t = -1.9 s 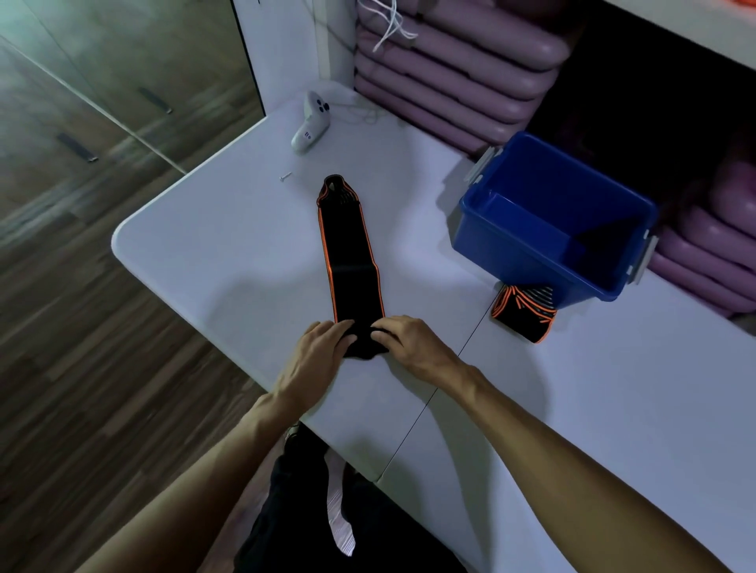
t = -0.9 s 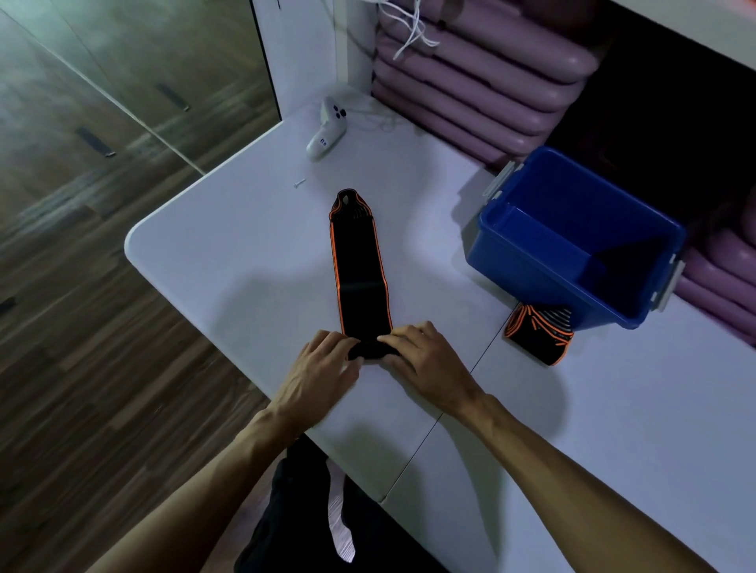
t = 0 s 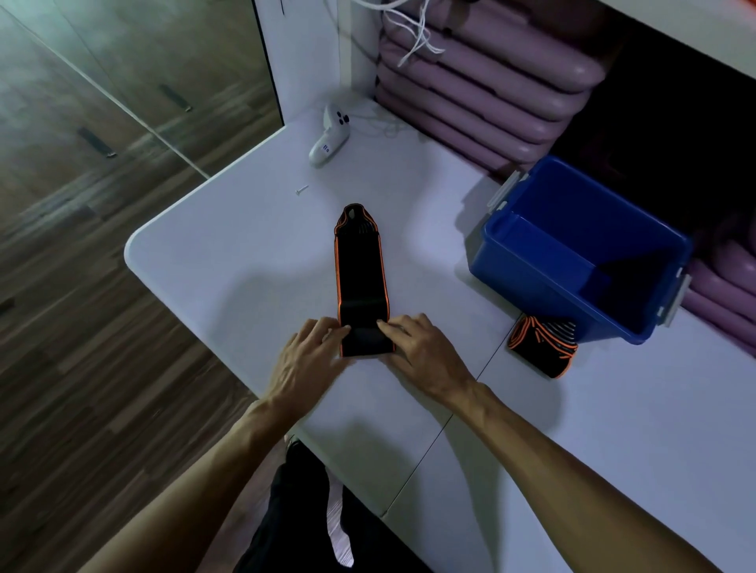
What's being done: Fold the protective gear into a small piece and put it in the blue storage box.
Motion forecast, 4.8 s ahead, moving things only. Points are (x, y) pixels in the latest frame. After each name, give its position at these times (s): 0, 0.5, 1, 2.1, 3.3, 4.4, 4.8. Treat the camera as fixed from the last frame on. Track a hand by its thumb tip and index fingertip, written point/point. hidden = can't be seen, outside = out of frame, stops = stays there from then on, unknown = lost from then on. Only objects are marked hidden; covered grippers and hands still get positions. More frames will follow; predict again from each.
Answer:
black wrist wrap with orange trim: (361, 281) (359, 282) (353, 283) (348, 287) (370, 306) (464, 308) (572, 223)
left hand: (356, 359)/(344, 330) (352, 312)/(332, 340) (354, 327)/(341, 312) (340, 300)/(332, 292) (351, 324)/(356, 300) (472, 253)/(485, 229) (517, 199)/(521, 175)
right hand: (385, 352)/(383, 318) (378, 317)/(384, 308) (371, 344)/(373, 303) (362, 295)/(360, 287) (372, 323)/(380, 298) (457, 327)/(487, 302) (564, 254)/(602, 223)

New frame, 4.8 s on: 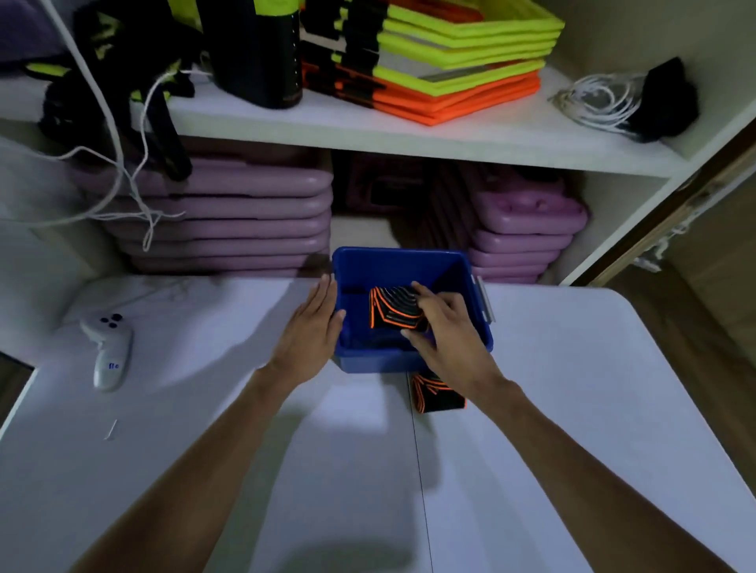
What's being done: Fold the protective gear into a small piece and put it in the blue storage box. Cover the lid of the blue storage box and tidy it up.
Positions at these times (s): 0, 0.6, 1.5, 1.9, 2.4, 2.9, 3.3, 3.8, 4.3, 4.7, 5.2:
black wrist wrap with orange trim: (396, 308) (357, 298) (366, 296) (366, 296) (366, 296) (366, 296) (366, 296) hidden hidden hidden hidden
black wrist wrap with orange trim: (437, 392) (437, 392) (437, 392) (433, 392) (422, 297) (403, 297) (409, 293) hidden hidden hidden hidden
left hand: (343, 310)/(329, 280) (343, 309)/(334, 278) (353, 322)/(342, 292) (354, 322)/(344, 293) (355, 324)/(342, 291) (353, 321)/(339, 290) (361, 318)/(337, 284) outside unknown
right hand: (407, 333)/(413, 294) (369, 314)/(367, 280) (451, 423)/(464, 365) (439, 414)/(447, 371) (432, 322)/(437, 277) (420, 307)/(412, 276) (403, 309)/(416, 262) outside unknown

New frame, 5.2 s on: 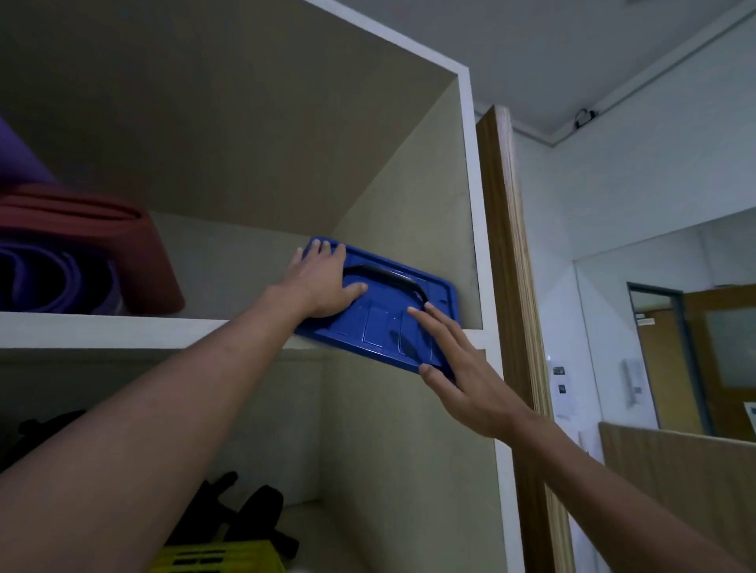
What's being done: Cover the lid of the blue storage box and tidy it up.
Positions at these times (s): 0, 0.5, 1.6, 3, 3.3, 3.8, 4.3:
blue box lid with black handle: (378, 307) (371, 361) hidden hidden hidden hidden hidden
left hand: (362, 281)/(337, 243) (329, 322)/(315, 288) unknown
right hand: (418, 364)/(412, 306) (415, 333)/(421, 293) unknown

